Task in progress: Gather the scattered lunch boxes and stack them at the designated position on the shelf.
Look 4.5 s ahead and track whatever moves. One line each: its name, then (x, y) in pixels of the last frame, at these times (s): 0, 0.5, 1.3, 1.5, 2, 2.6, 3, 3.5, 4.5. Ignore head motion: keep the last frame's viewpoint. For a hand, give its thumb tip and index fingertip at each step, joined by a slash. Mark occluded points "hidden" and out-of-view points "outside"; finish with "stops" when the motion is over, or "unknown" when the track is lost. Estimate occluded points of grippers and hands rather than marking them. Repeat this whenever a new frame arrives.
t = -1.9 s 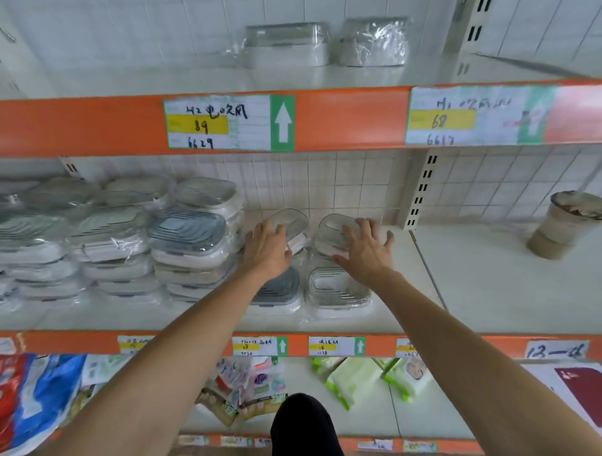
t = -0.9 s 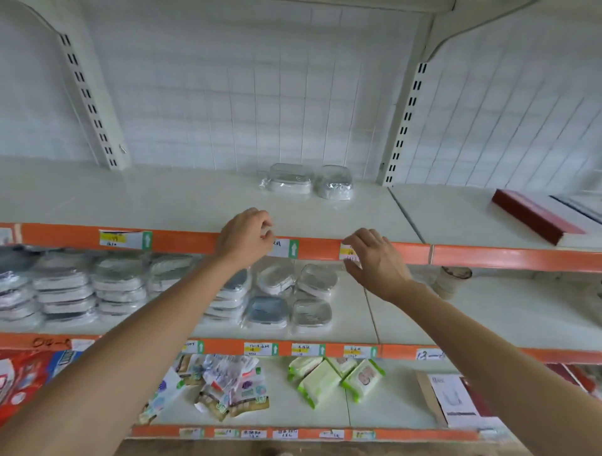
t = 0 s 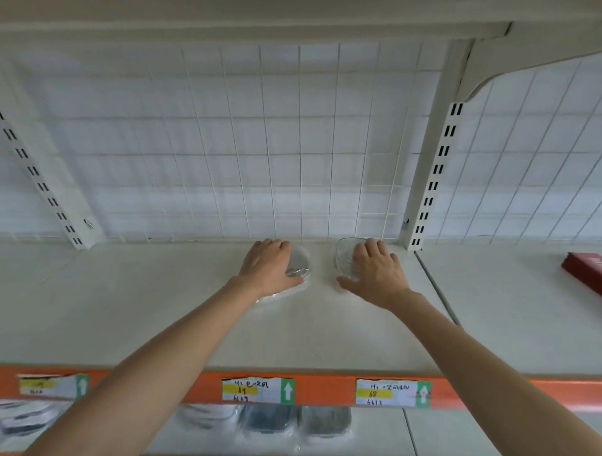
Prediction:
wrapped gray-lidded lunch box: (285, 273) (276, 289) outside outside (282, 413) (281, 406) (272, 416) (279, 410) (280, 398)
wrapped gray-lidded lunch box: (356, 260) (345, 279) outside outside (328, 419) (322, 408) (326, 414) (324, 408) (341, 403)
left hand: (303, 275)/(289, 251) (286, 310)/(280, 265) outside outside (291, 429)/(274, 395) (280, 426)/(270, 392) outside/(258, 449) (277, 436)/(270, 403) (287, 415)/(286, 383)
right hand: (336, 274)/(355, 254) (326, 302)/(349, 272) outside outside (324, 442)/(337, 400) (317, 430)/(329, 389) outside/(321, 436) (323, 429)/(330, 403) (329, 411)/(340, 381)

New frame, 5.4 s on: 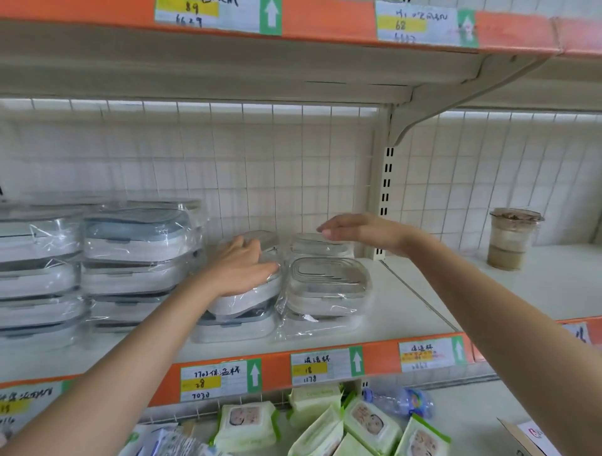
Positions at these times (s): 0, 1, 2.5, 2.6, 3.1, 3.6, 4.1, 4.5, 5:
wrapped gray-lidded lunch box: (245, 290) (249, 291) (249, 291) (249, 291) (243, 289) (251, 288) (266, 281) (266, 282) (293, 269)
wrapped gray-lidded lunch box: (328, 285) (328, 285) (352, 231) stops
wrapped gray-lidded lunch box: (321, 247) (373, 238) (353, 254) stops
wrapped gray-lidded lunch box: (323, 319) (323, 319) (323, 319) (323, 319) (323, 319) (352, 295) (351, 235) (354, 199) (352, 204)
left hand: (276, 261)/(262, 252) (329, 248)/(333, 244) (312, 254)/(311, 249) (313, 260)/(312, 254) (289, 258)/(273, 249) (291, 285)/(278, 258) (300, 275)/(278, 249) (296, 277)/(278, 253) (333, 236)/(311, 217)
right hand: (321, 238)/(314, 234) (385, 244)/(381, 225) (359, 239)/(351, 212) (362, 237)/(352, 212) (334, 239)/(332, 212) (360, 323)/(340, 278) (362, 249)/(356, 214) (357, 212)/(368, 182) (357, 211)/(370, 182)

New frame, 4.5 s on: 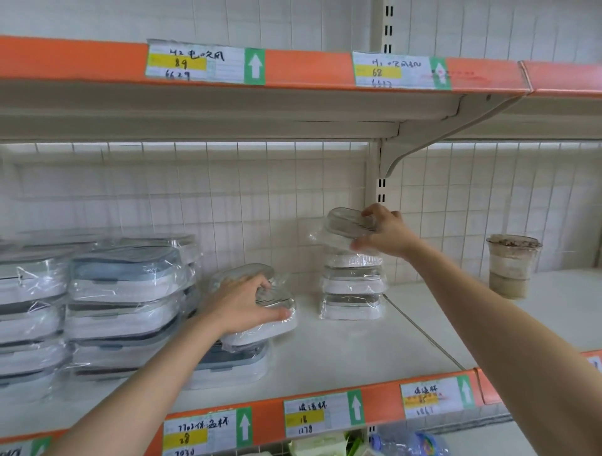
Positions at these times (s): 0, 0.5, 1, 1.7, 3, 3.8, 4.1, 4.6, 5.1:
wrapped gray-lidded lunch box: (259, 320) (285, 306) (285, 306) (285, 306) (285, 306) (279, 327) (302, 335) (369, 335) (368, 331)
wrapped gray-lidded lunch box: (243, 276) (243, 276) (243, 276) (243, 276) (243, 276) (243, 276) (243, 276) (248, 286) (302, 274)
left hand: (291, 313)/(273, 287) (328, 268)/(306, 249) (336, 288)/(323, 274) (331, 274)/(320, 257) (317, 255)/(305, 237) (293, 300)/(288, 278) (309, 309)/(303, 280) (252, 299)/(235, 269) (306, 273)/(286, 256)
right hand: (352, 243)/(361, 212) (352, 242)/(364, 213) (363, 277)/(381, 257) (364, 283)/(377, 262) (362, 244)/(366, 210) (355, 289)/(343, 224) (325, 288)/(319, 268) (355, 320)/(357, 304) (355, 298)/(357, 260)

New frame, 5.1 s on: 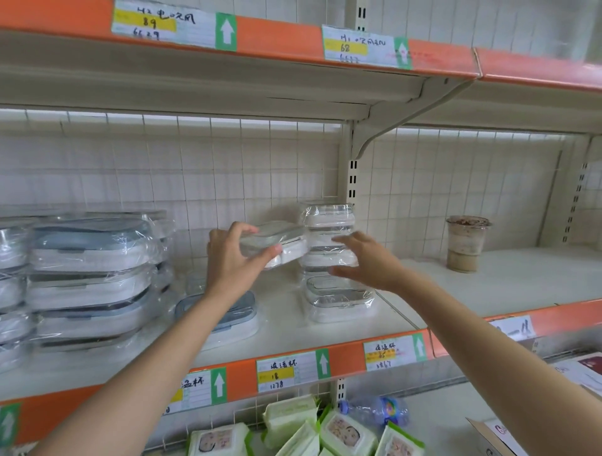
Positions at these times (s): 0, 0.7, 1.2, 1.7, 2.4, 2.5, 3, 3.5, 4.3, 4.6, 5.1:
wrapped gray-lidded lunch box: (275, 244) (330, 272) (333, 273) (334, 281) (334, 281) (334, 281) (334, 281) (334, 281) (334, 281) (334, 281) (339, 277)
wrapped gray-lidded lunch box: (199, 283) (227, 281) (249, 288) (324, 253) (337, 251) (334, 252) (325, 252) (324, 250) (330, 252) (330, 252) (339, 248)
wrapped blue-lidded lunch box: (224, 317) (224, 317) (224, 317) (224, 317) (224, 317) (224, 317) (261, 285) (272, 276) stops
left hand: (279, 246)/(260, 230) (221, 286)/(217, 273) (249, 296)/(235, 267) (303, 254)/(291, 220) (304, 280)/(303, 245) (283, 315)/(279, 271) (267, 285)/(249, 275) (269, 279)/(256, 266) (191, 240)/(197, 232) (263, 264)/(260, 250) (322, 252)/(317, 265)
right hand: (325, 270)/(328, 235) (330, 283)/(326, 257) (344, 278)/(329, 253) (336, 252)/(329, 231) (348, 242)/(346, 227) (337, 242)/(335, 223) (318, 257)/(317, 231) (321, 258)/(318, 234) (239, 251)/(233, 227) (288, 226)/(286, 209) (368, 232)/(361, 251)

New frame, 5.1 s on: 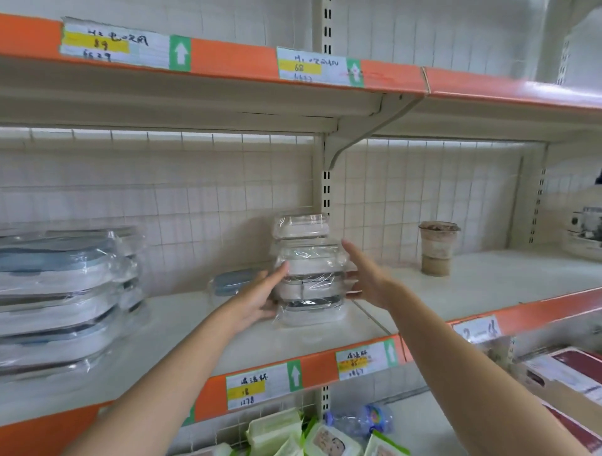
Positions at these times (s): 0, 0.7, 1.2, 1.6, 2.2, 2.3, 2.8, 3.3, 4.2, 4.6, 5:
wrapped gray-lidded lunch box: (312, 311) (318, 329) stops
wrapped gray-lidded lunch box: (311, 287) (316, 304) stops
wrapped gray-lidded lunch box: (309, 259) (323, 265) stops
wrapped blue-lidded lunch box: (56, 264) (56, 264) (56, 264) (56, 264) (56, 264) (56, 264) (56, 264) (79, 261) (227, 260) (232, 273) (227, 284)
left hand: (293, 262)/(291, 276) (256, 224)/(279, 247) (258, 208)/(275, 225) (261, 215)/(280, 230) (274, 220)/(298, 245) (282, 220)/(290, 242) (255, 244)/(253, 245) (109, 227)/(120, 225) (186, 279)/(175, 262) (189, 292)/(178, 279) (210, 304)/(198, 278)
right hand: (339, 241)/(335, 260) (346, 219)/(332, 242) (345, 207)/(333, 218) (344, 214)/(328, 224) (351, 215)/(336, 227) (347, 217)/(340, 231) (307, 223)/(311, 226) (152, 243)/(160, 227) (220, 275)/(232, 233) (236, 284)/(239, 261) (234, 292)/(239, 265)

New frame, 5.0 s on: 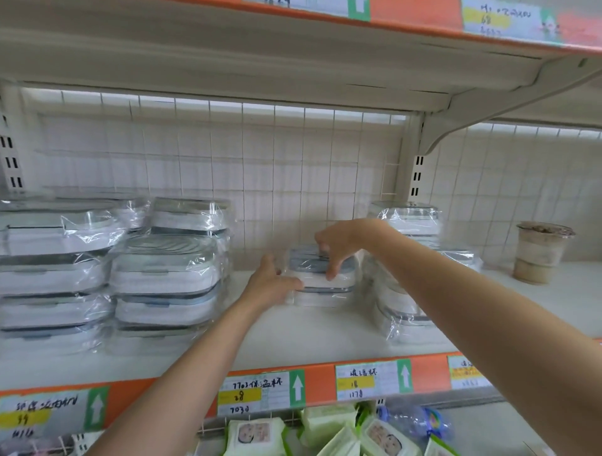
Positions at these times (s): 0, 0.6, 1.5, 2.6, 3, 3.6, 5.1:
wrapped blue-lidded lunch box: (322, 268) (325, 267) (305, 259) stops
wrapped gray-lidded lunch box: (167, 265) (167, 265) (165, 270) (320, 317) (319, 325) stops
wrapped gray-lidded lunch box: (190, 214) (190, 214) (190, 214) (199, 215) (259, 214) (321, 292) (322, 288)
wrapped blue-lidded lunch box: (214, 240) (214, 240) (214, 240) (214, 240) (214, 240) (214, 240) (308, 229)
left hand: (307, 287)/(285, 258) (290, 291)/(277, 265) (238, 216)/(252, 200) (227, 232)/(201, 190) (273, 239)/(262, 195) (282, 256)/(263, 237) (170, 242)/(188, 244)
right hand: (325, 277)/(326, 250) (325, 280)/(318, 244) (272, 229)/(282, 236) (304, 315)/(300, 262) (316, 206)/(314, 200) (292, 291)/(317, 277) (308, 238)/(316, 212)

